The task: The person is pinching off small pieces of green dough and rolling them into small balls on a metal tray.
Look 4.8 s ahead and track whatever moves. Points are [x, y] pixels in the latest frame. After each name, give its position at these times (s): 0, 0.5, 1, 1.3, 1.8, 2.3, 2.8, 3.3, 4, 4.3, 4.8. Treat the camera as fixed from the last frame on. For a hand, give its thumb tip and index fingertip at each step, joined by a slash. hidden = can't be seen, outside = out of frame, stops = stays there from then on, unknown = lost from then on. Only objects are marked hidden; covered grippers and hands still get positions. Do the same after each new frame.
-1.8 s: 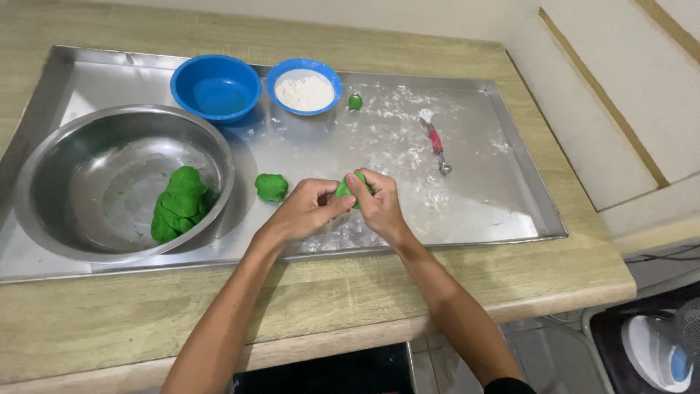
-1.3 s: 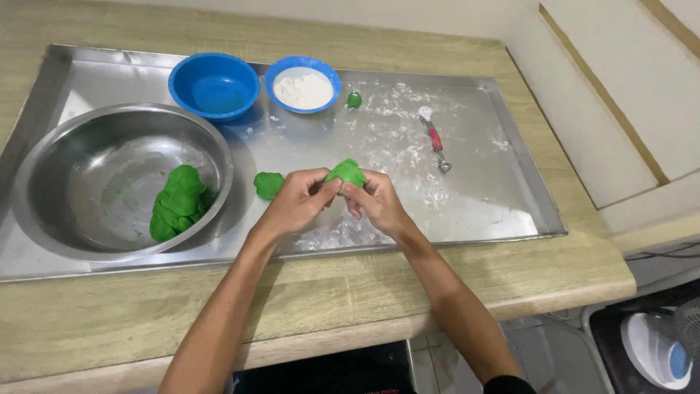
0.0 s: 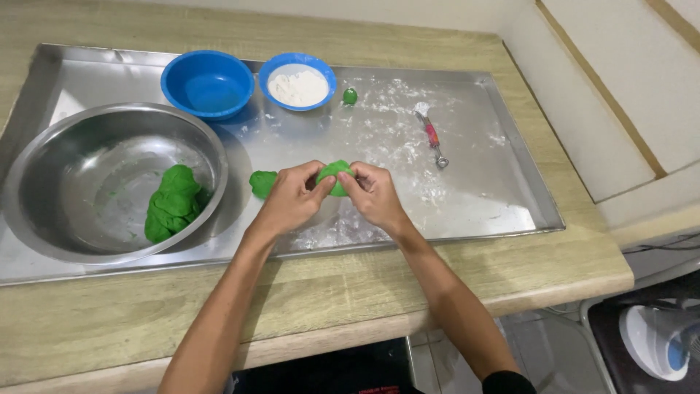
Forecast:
small piece of green dough: [336, 177] [336, 179] [333, 177] [336, 184] [338, 180] [341, 177] [342, 177] [344, 177] [339, 159] [324, 154] [340, 166]
left hand: [334, 181]/[327, 190] [328, 175]/[334, 177] [318, 183]/[325, 158] [327, 189]/[334, 170] [339, 180]/[333, 198] [339, 185]/[336, 196] [329, 175]/[328, 198] [334, 177]/[341, 173] [327, 159]/[340, 149] [331, 161]/[324, 151] [339, 169]/[338, 161]
right hand: [340, 172]/[343, 189] [333, 185]/[333, 187] [344, 175]/[338, 163] [346, 175]/[341, 175] [353, 163]/[334, 190] [347, 169]/[345, 193] [338, 181]/[346, 201] [357, 164]/[349, 192] [350, 164]/[348, 148] [352, 187]/[329, 153] [350, 167]/[344, 182]

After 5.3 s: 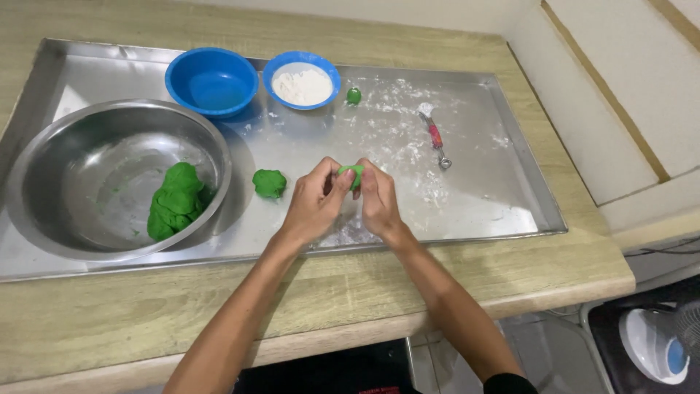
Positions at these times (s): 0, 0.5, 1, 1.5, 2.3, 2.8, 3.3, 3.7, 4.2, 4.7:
left hand: [350, 172]/[346, 189] [358, 181]/[351, 202] [350, 175]/[342, 199] [343, 174]/[346, 176] [345, 176]/[337, 198] [340, 180]/[328, 196] [349, 190]/[335, 203] [342, 175]/[341, 190] [341, 179]/[343, 183] [338, 181]/[337, 180]
right hand: [367, 166]/[349, 190] [363, 162]/[355, 190] [354, 173]/[352, 188] [333, 196]/[342, 192] [346, 180]/[343, 208] [364, 163]/[351, 200] [353, 168]/[349, 194] [349, 167]/[345, 189] [345, 175]/[344, 185] [344, 169]/[338, 166]

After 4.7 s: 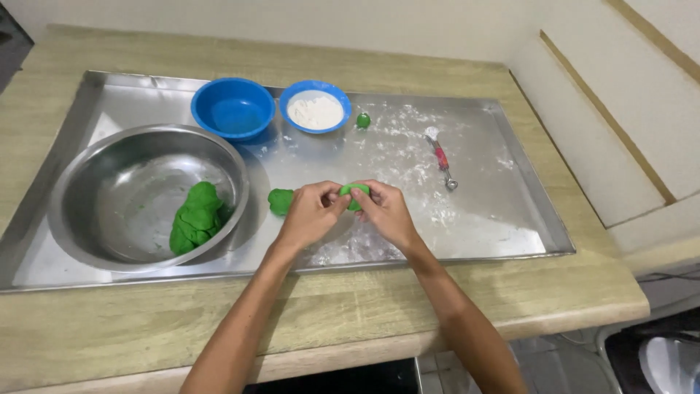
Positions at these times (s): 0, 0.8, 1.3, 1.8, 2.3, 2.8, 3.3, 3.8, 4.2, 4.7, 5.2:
small piece of green dough: [353, 195] [344, 205] [344, 206] [358, 185] [353, 186] [354, 191] [354, 197] [349, 187] [346, 191] [342, 202] [342, 204]
left hand: [347, 201]/[346, 199] [302, 129]/[258, 108] [292, 98]/[258, 95] [358, 161]/[354, 130] [364, 231]/[363, 199] [368, 233]/[360, 190] [364, 232]/[356, 190] [356, 240]/[350, 199] [330, 186]/[326, 170] [342, 201]/[333, 184] [344, 206]/[336, 185]
right hand: [353, 189]/[347, 187] [346, 198]/[341, 192] [347, 200]/[341, 194] [368, 177]/[357, 174] [365, 183]/[353, 178] [361, 184]/[347, 181] [358, 186]/[345, 184] [364, 186]/[350, 180] [360, 182]/[352, 175] [351, 190]/[352, 173] [348, 191]/[359, 166]

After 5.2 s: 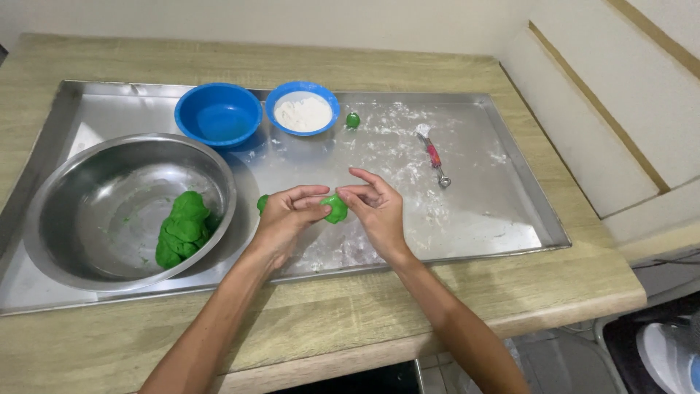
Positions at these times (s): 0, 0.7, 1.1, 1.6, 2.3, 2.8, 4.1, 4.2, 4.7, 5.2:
small piece of green dough: [334, 208] [329, 195] [327, 211] [330, 202] [325, 208] [333, 205] [335, 203] [331, 204] [335, 203] [338, 207]
left hand: [335, 209]/[328, 188] [329, 207]/[319, 178] [326, 205]/[318, 184] [327, 210]/[321, 190] [323, 198]/[326, 197] [335, 217]/[328, 201] [335, 214]/[324, 204] [336, 218]/[331, 209] [332, 212]/[335, 217] [324, 209]/[328, 209]
right hand: [340, 194]/[350, 167] [335, 198]/[339, 186] [333, 209]/[330, 196] [332, 207]/[336, 187] [329, 224]/[330, 199] [339, 198]/[334, 193] [342, 204]/[342, 195] [338, 203]/[337, 194] [341, 196]/[335, 199] [338, 209]/[338, 205]

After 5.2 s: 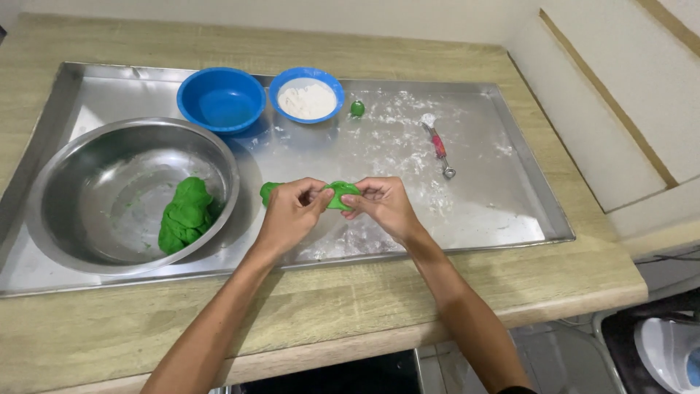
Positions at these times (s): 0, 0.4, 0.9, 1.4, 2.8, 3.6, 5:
small piece of green dough: [342, 195] [339, 195] [344, 197] [337, 199] [334, 189] [322, 181] [343, 194]
left hand: [329, 196]/[332, 197] [330, 197]/[336, 184] [336, 198]/[336, 178] [335, 215]/[338, 202] [332, 189]/[336, 186] [316, 183]/[323, 179] [339, 207]/[337, 197]
right hand: [342, 197]/[342, 193] [351, 196]/[344, 182] [346, 200]/[344, 177] [345, 192]/[337, 192] [340, 195]/[348, 174] [357, 203]/[346, 170] [335, 187]/[336, 191]

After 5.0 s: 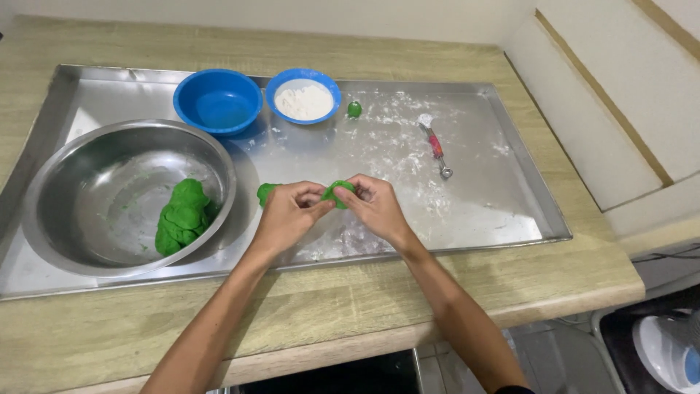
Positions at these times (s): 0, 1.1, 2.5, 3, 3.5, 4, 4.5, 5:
small piece of green dough: [339, 194] [326, 202] [327, 190] [333, 199] [335, 197] stops
left hand: [336, 207]/[333, 197] [322, 189]/[325, 191] [323, 189]/[327, 186] [327, 196]/[334, 188] [331, 200]/[336, 196] [321, 195]/[330, 181] [325, 200]/[329, 191] [325, 192]/[326, 203]
right hand: [331, 187]/[333, 191] [337, 197]/[341, 206] [339, 195]/[340, 205] [337, 193]/[337, 190] [335, 196]/[332, 194] [341, 192]/[333, 183] [340, 193]/[335, 186] [337, 191]/[332, 198]

